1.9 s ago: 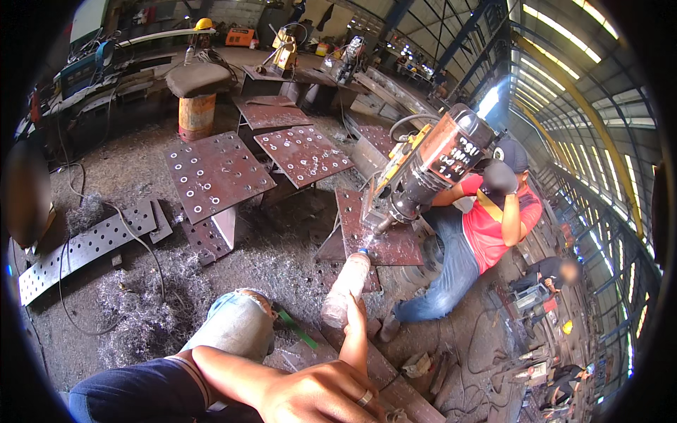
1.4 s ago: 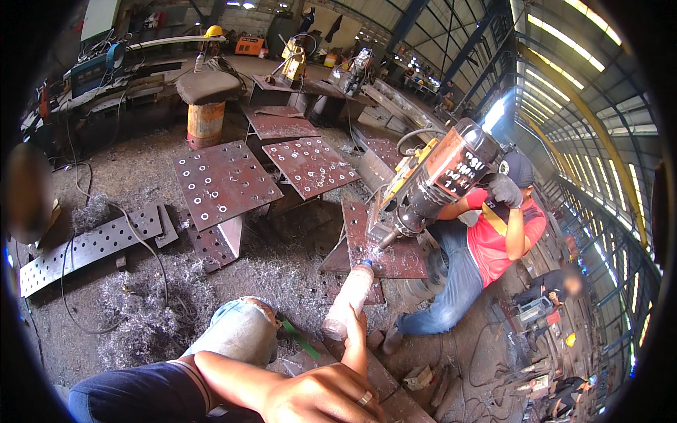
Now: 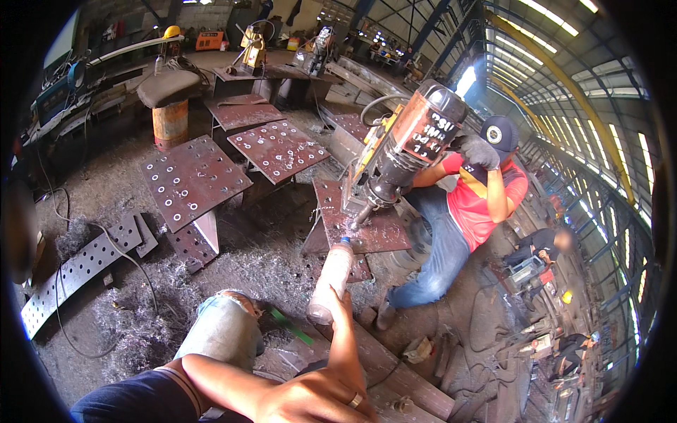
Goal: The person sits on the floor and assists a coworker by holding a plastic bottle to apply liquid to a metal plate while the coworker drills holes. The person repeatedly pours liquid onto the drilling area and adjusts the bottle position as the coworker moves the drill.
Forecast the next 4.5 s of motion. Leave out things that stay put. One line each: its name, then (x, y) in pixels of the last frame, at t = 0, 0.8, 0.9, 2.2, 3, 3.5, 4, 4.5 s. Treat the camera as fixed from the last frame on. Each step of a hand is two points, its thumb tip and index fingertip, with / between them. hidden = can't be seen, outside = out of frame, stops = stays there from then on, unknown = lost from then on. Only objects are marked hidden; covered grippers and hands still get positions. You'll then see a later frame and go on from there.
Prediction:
clear plastic bottle with blue cap: (331, 281) (331, 286) (331, 286) (329, 281) (332, 282) (330, 282) (338, 269) (352, 271)
cigarette: hidden (281, 244) (282, 244) (290, 230) (293, 223) (294, 218) (276, 214) (256, 197)
left hand: outside (280, 267)/(271, 230) (281, 267)/(272, 230) (285, 272)/(282, 215) (290, 267)/(286, 229) (288, 251)/(284, 218) (267, 245)/(268, 212) (240, 228)/(241, 195)
right hand: (329, 287)/(336, 287) (327, 290)/(335, 291) (328, 290)/(336, 291) (326, 287)/(336, 289) (328, 287)/(338, 289) (328, 286)/(336, 288) (330, 285)/(347, 282) (340, 286)/(359, 284)

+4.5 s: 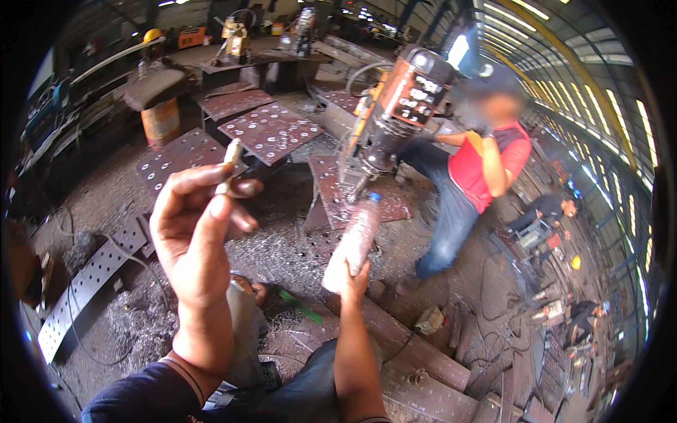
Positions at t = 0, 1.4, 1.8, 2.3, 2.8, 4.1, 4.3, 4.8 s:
clear plastic bottle with blue cap: (354, 243) (343, 260) (353, 241) (369, 245) (354, 254) (347, 245) (364, 238) (368, 241)
cigarette: (228, 167) (253, 186) (258, 164) hidden hidden hidden hidden hidden
left hand: (215, 198)/(215, 167) (254, 229)/(252, 191) (263, 188)/(263, 169) (271, 204)/(268, 198) (303, 220)/(301, 212) (288, 217)/(287, 211) stops
right hand: (343, 260)/(363, 256) (342, 265)/(353, 265) (345, 259)/(365, 253) (360, 261)/(376, 259) (354, 259)/(359, 260) (346, 257)/(364, 253) (354, 255)/(374, 252) (361, 253)/(376, 253)

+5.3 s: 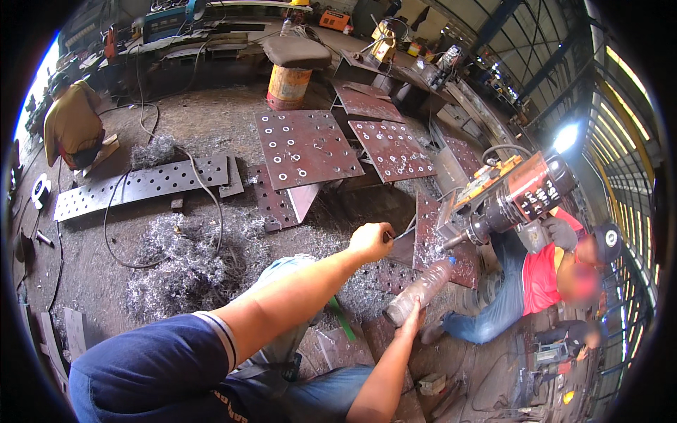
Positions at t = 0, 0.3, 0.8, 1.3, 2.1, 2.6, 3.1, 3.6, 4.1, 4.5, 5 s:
clear plastic bottle with blue cap: (419, 292) (408, 293) (411, 292) (413, 294) (431, 290) (414, 292) (410, 294) (410, 294) (401, 292) (415, 298) (416, 298)
right hand: (418, 297)/(419, 300) (414, 296)/(409, 298) (417, 296)/(410, 298) (413, 298)/(411, 303) (422, 299)/(431, 304) (415, 297)/(415, 301) (413, 296)/(412, 302) (413, 297)/(411, 304) (389, 301)/(404, 301) (394, 300)/(419, 298) (396, 300)/(422, 300)

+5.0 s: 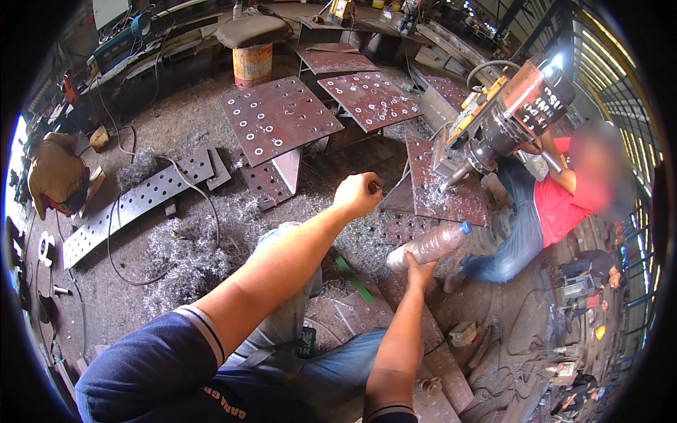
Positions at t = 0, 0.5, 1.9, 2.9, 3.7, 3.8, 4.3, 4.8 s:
right hand: (407, 252)/(435, 248) (407, 252)/(434, 247) (418, 244)/(440, 244) stops

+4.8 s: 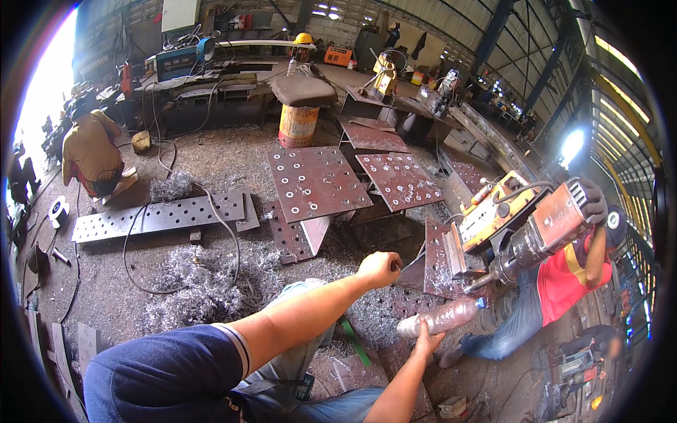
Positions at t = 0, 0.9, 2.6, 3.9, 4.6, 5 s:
clear plastic bottle with blue cap: (441, 318) (440, 317) (423, 318) (446, 328) stops
left hand: (398, 271)/(399, 266) (396, 272)/(397, 266) (398, 275)/(399, 271) (402, 296)/(405, 288) stops
right hand: (424, 320)/(444, 323) (427, 318)/(441, 321) (420, 321)/(419, 315) (449, 327)/(442, 332) stops

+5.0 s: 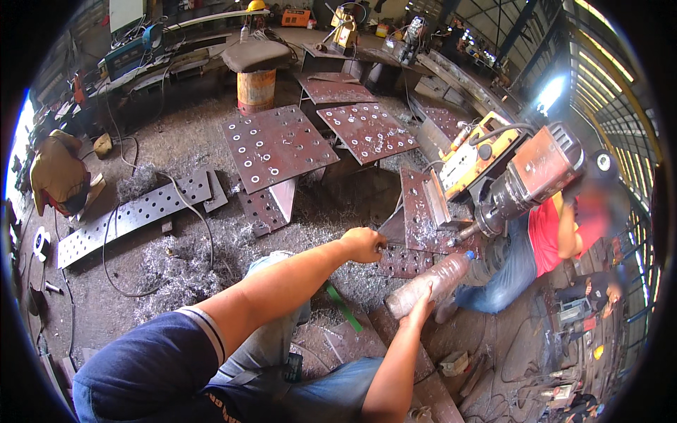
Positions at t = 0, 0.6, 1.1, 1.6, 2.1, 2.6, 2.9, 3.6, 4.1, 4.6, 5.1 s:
clear plastic bottle with blue cap: (428, 286) (420, 282) (418, 281) (412, 283) (412, 285) (412, 284) (417, 281) (434, 280) (426, 280) (412, 284) (410, 285)
right hand: (432, 282)/(427, 289) (426, 280)/(420, 286) (423, 280)/(420, 283) (422, 280)/(410, 281) (426, 280)/(410, 279) (423, 280)/(411, 282) (427, 279)/(417, 281) (433, 282)/(439, 291) (427, 280)/(428, 286) (421, 279)/(415, 285) (418, 279)/(412, 284)

